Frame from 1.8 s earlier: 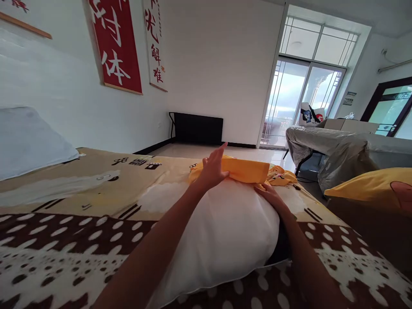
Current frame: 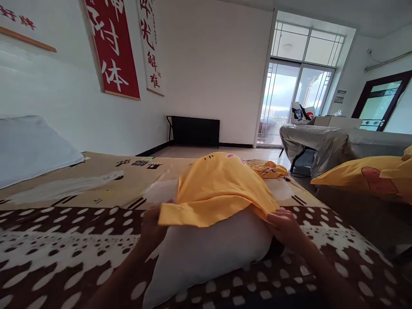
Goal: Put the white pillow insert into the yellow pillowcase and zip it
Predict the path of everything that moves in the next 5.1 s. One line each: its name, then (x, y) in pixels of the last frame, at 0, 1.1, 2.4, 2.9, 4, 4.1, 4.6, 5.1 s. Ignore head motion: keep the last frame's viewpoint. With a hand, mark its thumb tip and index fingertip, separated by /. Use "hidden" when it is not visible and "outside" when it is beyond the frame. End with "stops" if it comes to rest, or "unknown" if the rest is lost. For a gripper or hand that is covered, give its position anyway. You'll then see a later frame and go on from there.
white pillow insert with a dark corner: (212, 245) (212, 245) (212, 245) (224, 234) (150, 298) (148, 301) (144, 308) (152, 298)
yellow cartoon-print pillowcase: (222, 189) (228, 197) (230, 201) (232, 193) (228, 217) (225, 215) (226, 221) (226, 221)
left hand: (179, 213)/(177, 221) (193, 226)/(189, 230) (246, 249)/(254, 232) (222, 211)/(224, 208) outside outside outside outside
right hand: (263, 220)/(273, 232) (255, 222)/(265, 235) (250, 250)/(255, 260) (256, 227)/(248, 221) unknown

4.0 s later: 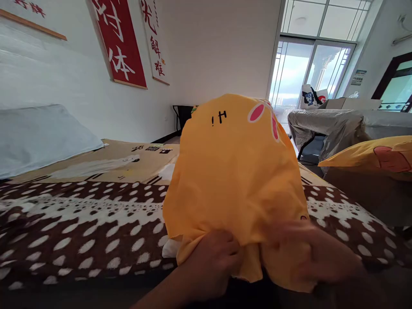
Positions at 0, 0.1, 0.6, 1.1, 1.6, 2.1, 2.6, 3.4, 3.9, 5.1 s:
white pillow insert with a dark corner: (170, 249) (169, 251) (167, 252) (173, 244) (170, 243) (171, 246) (177, 247) (247, 234) stops
yellow cartoon-print pillowcase: (235, 185) (232, 180) (234, 184) (234, 184) (235, 185) (241, 188) (244, 188) (238, 182) (239, 179) (236, 158)
left hand: (233, 263)/(231, 269) (233, 273)/(229, 277) (234, 287)/(234, 294) (232, 268)/(233, 274) (222, 282)/(229, 289) (234, 202)/(238, 182) (236, 184)/(234, 192) (226, 178)/(223, 184) (229, 191)/(226, 190) (169, 145)/(174, 137)

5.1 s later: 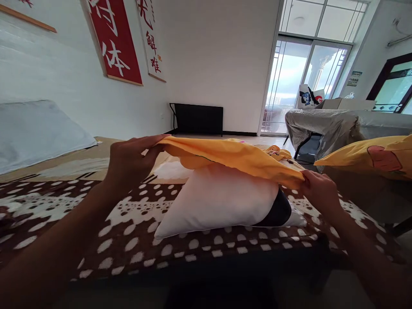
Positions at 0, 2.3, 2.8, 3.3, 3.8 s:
white pillow insert with a dark corner: (225, 199) (239, 148) (240, 173) (241, 229) (234, 229)
left hand: (163, 143)/(169, 135) (197, 133)/(196, 138) unknown
right hand: (304, 180)/(300, 177) (293, 144)/(294, 143) unknown

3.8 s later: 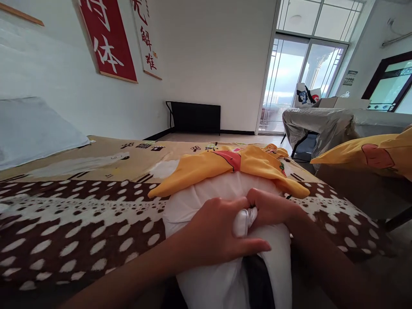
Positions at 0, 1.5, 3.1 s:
white pillow insert with a dark corner: (229, 227) (218, 223) (224, 231)
left hand: (269, 247)/(246, 225) (230, 162)/(206, 179) (219, 218)/(199, 247)
right hand: (244, 233)/(253, 227) (155, 288)/(149, 265) (264, 276)/(254, 264)

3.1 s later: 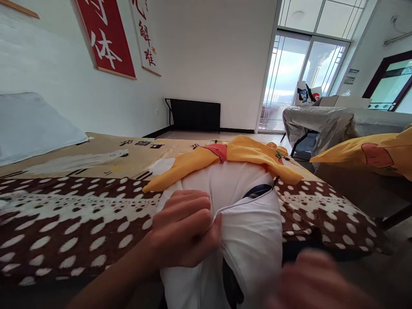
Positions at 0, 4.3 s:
white pillow insert with a dark corner: (225, 227) (229, 197)
yellow cartoon-print pillowcase: (225, 155) (237, 156)
left hand: (219, 215)/(200, 244) (229, 173)/(236, 169)
right hand: (264, 272)/(255, 260) (256, 178)/(248, 174)

